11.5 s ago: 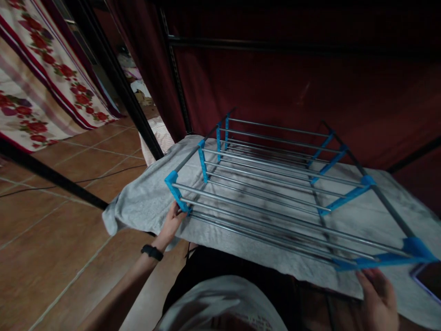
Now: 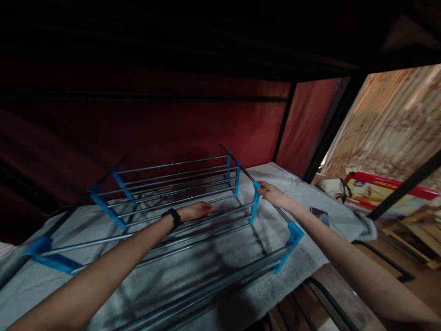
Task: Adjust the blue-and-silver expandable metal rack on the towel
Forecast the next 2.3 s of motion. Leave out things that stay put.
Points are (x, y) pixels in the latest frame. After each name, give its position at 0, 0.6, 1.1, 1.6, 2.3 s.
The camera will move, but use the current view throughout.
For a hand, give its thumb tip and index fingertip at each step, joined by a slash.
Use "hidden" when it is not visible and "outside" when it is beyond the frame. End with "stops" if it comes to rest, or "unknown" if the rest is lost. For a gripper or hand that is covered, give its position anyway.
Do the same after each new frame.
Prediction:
left hand: (219, 212)/(213, 219) (218, 204)/(219, 207) (224, 205)/(219, 210) stops

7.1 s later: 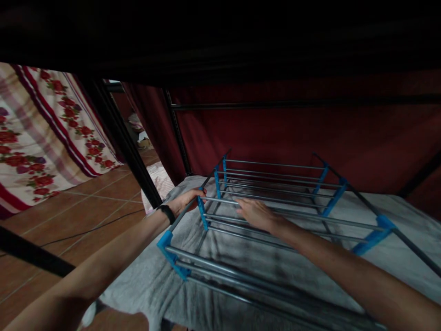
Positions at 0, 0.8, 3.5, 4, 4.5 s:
blue-and-silver metal rack: (276, 219) (271, 219) (271, 213) stops
right hand: (239, 210)/(237, 206) (226, 204)/(229, 206) (318, 236)/(303, 227) (239, 225)/(233, 219) (236, 218)/(234, 219)

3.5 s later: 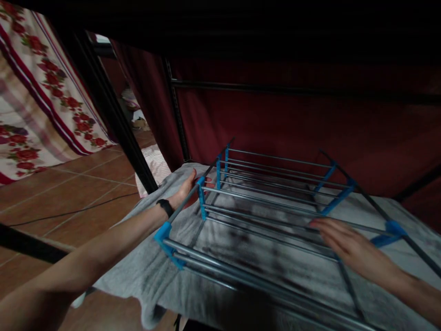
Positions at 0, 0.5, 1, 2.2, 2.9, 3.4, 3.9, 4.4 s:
blue-and-silver metal rack: (276, 210) (275, 208) (274, 207) (273, 208) (272, 209) (274, 210) (267, 211) (264, 209)
left hand: (197, 170)/(210, 182) (202, 189)/(210, 196) (205, 190)/(210, 202) (201, 181)/(206, 189) (207, 175)/(210, 188) (207, 175)/(210, 188) stops
right hand: (325, 237)/(309, 226) (240, 219)/(233, 212) (237, 211)/(235, 212) (235, 210)/(225, 202) (236, 202)/(239, 203) (235, 200)/(239, 203) (238, 201)/(240, 199) (238, 197)/(239, 198)

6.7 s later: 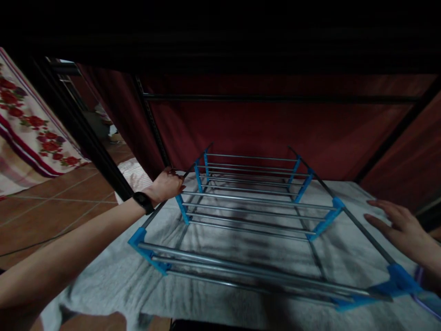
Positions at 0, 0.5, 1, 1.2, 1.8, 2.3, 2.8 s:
blue-and-silver metal rack: (252, 210) (249, 201) (259, 199) (256, 198) stops
left hand: (185, 187)/(179, 185) (237, 224)/(233, 223) (274, 239)/(282, 238) (283, 232)/(293, 225) (290, 224)/(289, 227) stops
right hand: (365, 215)/(360, 203) (345, 250)/(342, 245) unknown

